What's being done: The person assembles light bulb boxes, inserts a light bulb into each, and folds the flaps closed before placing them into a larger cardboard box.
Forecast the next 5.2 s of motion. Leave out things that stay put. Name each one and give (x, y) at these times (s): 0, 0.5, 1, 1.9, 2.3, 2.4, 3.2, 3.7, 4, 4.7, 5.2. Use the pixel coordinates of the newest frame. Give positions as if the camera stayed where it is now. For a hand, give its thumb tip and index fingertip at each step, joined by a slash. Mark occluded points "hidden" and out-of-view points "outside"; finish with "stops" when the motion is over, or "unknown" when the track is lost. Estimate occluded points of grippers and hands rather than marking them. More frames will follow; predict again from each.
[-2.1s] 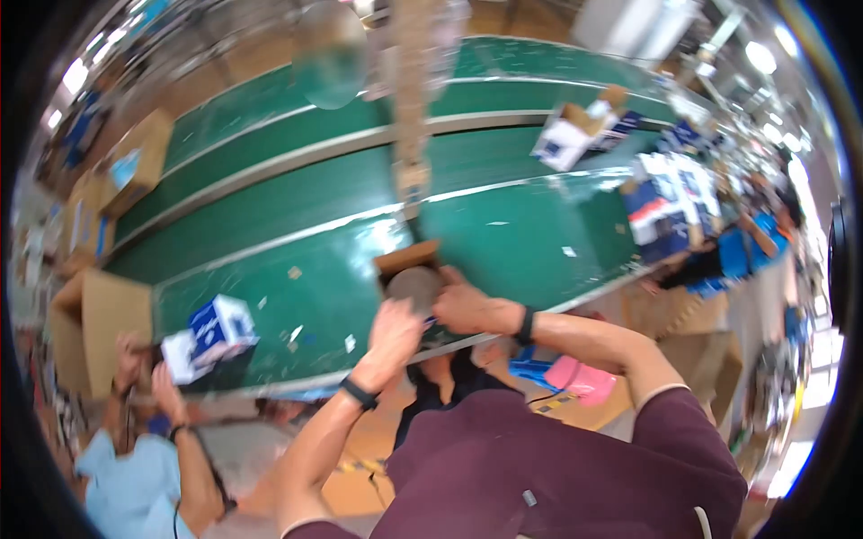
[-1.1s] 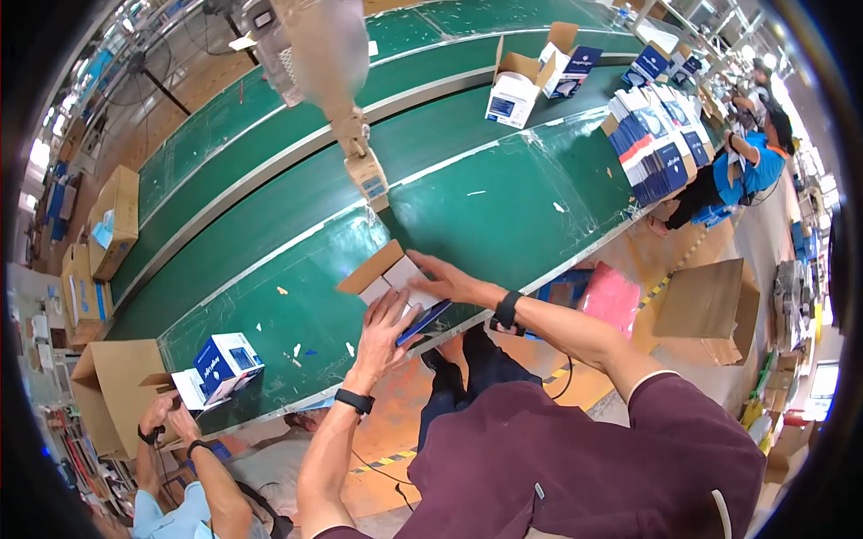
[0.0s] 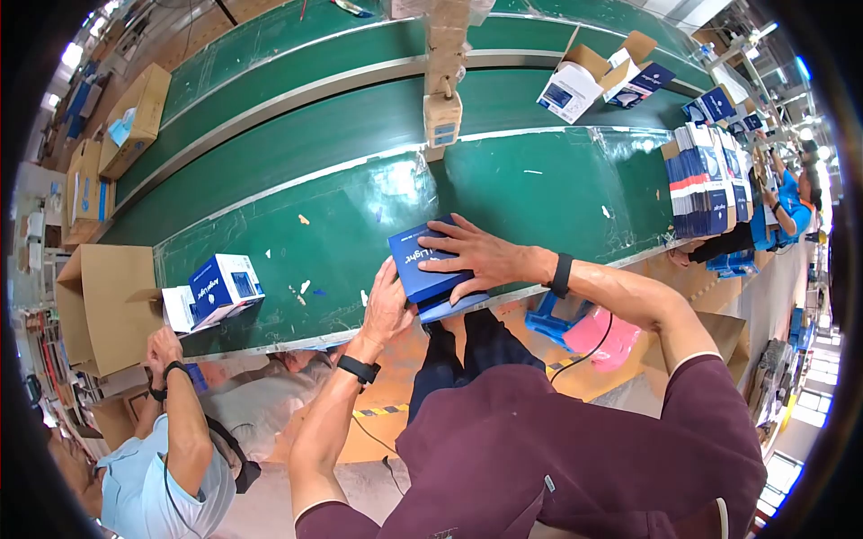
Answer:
blue and white light bulb box: (433, 268) (434, 268) (423, 268) (322, 222) stops
blue and white light bulb box: (573, 88) (573, 88) (573, 88) (596, 85) (640, 166) (639, 175) (634, 196) (662, 210) (667, 213) (675, 205) (666, 211)
left hand: (413, 302)/(423, 272) (407, 305)/(417, 278) (418, 298)/(425, 274) (493, 239)/(471, 217) (569, 194)/(530, 169) (563, 203)/(541, 180) (580, 250)/(573, 220) (593, 233)/(580, 226) (600, 235)/(588, 230) (609, 236)/(607, 233) (561, 227)/(560, 230)
right hand: (450, 296)/(420, 269) (451, 285)/(423, 273) (482, 290)/(448, 278) (593, 105)/(587, 110) (627, 218)/(612, 215) (627, 222)/(615, 220) (620, 217)/(616, 212) (614, 250)/(603, 243) (620, 241)/(601, 232) (611, 235)/(604, 221) (605, 230)/(599, 220)

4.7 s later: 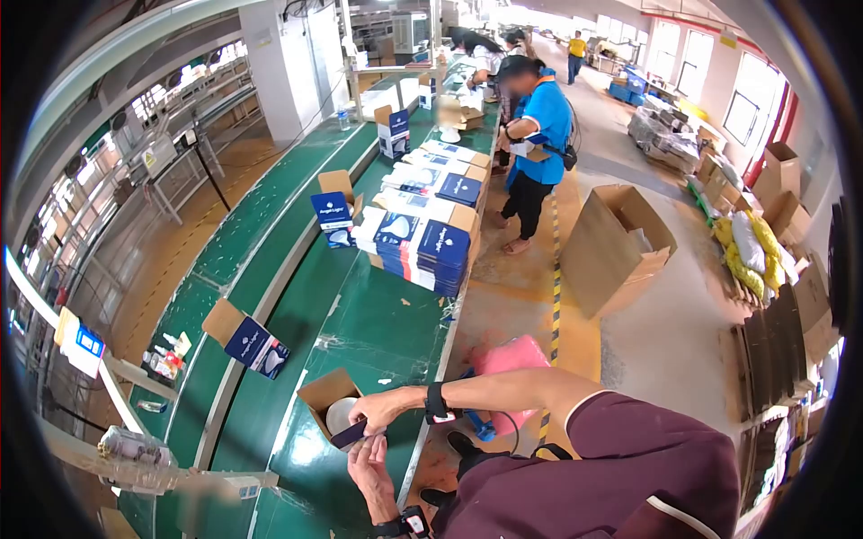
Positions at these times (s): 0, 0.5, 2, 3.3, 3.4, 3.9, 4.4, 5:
blue and white light bulb box: (338, 410) (338, 425) (342, 434) (349, 447) (348, 446) (357, 447) (353, 447) outside
blue and white light bulb box: (254, 344) (254, 344) (254, 344) (254, 344) (254, 344) (254, 344) (254, 344) (204, 438)
left hand: (365, 443)/(365, 438) (342, 468)/(346, 468) (370, 464)/(363, 463) (383, 465)/(365, 446) (378, 466)/(358, 448) (372, 477)/(358, 455) (376, 477)/(360, 456) outside
right hand: (368, 436)/(359, 429) (356, 447)/(353, 436) (379, 449)/(373, 445) (367, 456)/(339, 450) (372, 452)/(347, 454) (375, 452)/(366, 456) (395, 433)/(374, 444) (213, 446)/(191, 427)

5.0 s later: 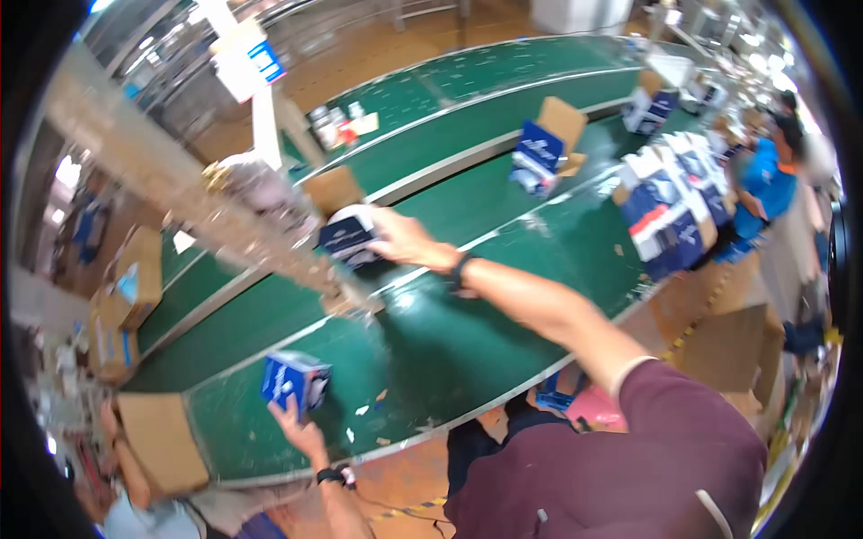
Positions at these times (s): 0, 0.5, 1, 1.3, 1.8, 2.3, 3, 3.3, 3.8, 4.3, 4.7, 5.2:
blue and white light bulb box: (349, 229) (452, 255) (537, 306) (556, 306) (546, 317) (551, 312) (543, 320) (526, 324) (497, 328) (488, 328) (441, 337) (440, 355)
left hand: (300, 413)/(288, 396) (399, 382)/(386, 367) (507, 327)/(497, 321) (545, 364)/(517, 340) (543, 343)/(525, 333) (537, 330)/(534, 326) (523, 336)/(516, 329) (437, 359)/(433, 353) (304, 395)/(283, 419) (249, 388)/(236, 402) (388, 451)/(391, 427) (338, 370)/(321, 343)
right hand: (365, 248)/(353, 211) (491, 272)/(473, 270) (588, 282)/(585, 256) (544, 320)/(538, 314) (543, 312)/(535, 320) (540, 319)/(532, 318) (539, 334)/(522, 329) (531, 324)/(525, 320) (509, 327)/(509, 321) (494, 330)/(497, 325) (440, 340)/(449, 335) (450, 386)/(465, 372)

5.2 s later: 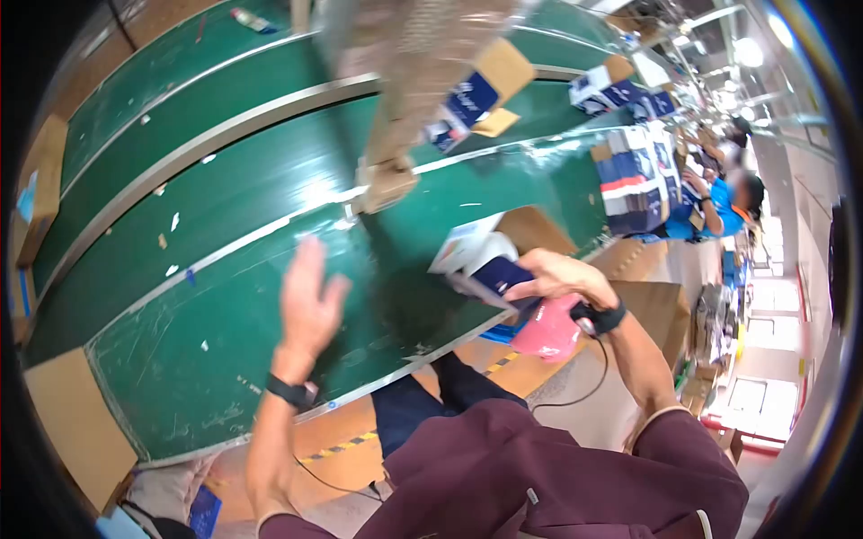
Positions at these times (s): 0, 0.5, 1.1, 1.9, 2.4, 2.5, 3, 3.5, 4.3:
blue and white light bulb box: (494, 263) (589, 275) (590, 275) (557, 294) (574, 308) (583, 309) (564, 311) (554, 314) (522, 337)
left hand: (340, 282)/(320, 242) (510, 304)/(520, 258) (498, 306)/(491, 299) (493, 337)/(498, 311) (482, 336)/(480, 303) (490, 334)/(490, 299) (456, 344)/(458, 317) (451, 344)/(471, 318) (449, 350)/(464, 324)
right hand: (509, 299)/(514, 284) (513, 299)/(519, 245) (514, 291)/(523, 292) (488, 294)/(477, 247) (519, 322)/(486, 290) (519, 326)/(484, 288) (500, 317)/(486, 315) (526, 341)/(495, 311) (490, 202)/(484, 165)

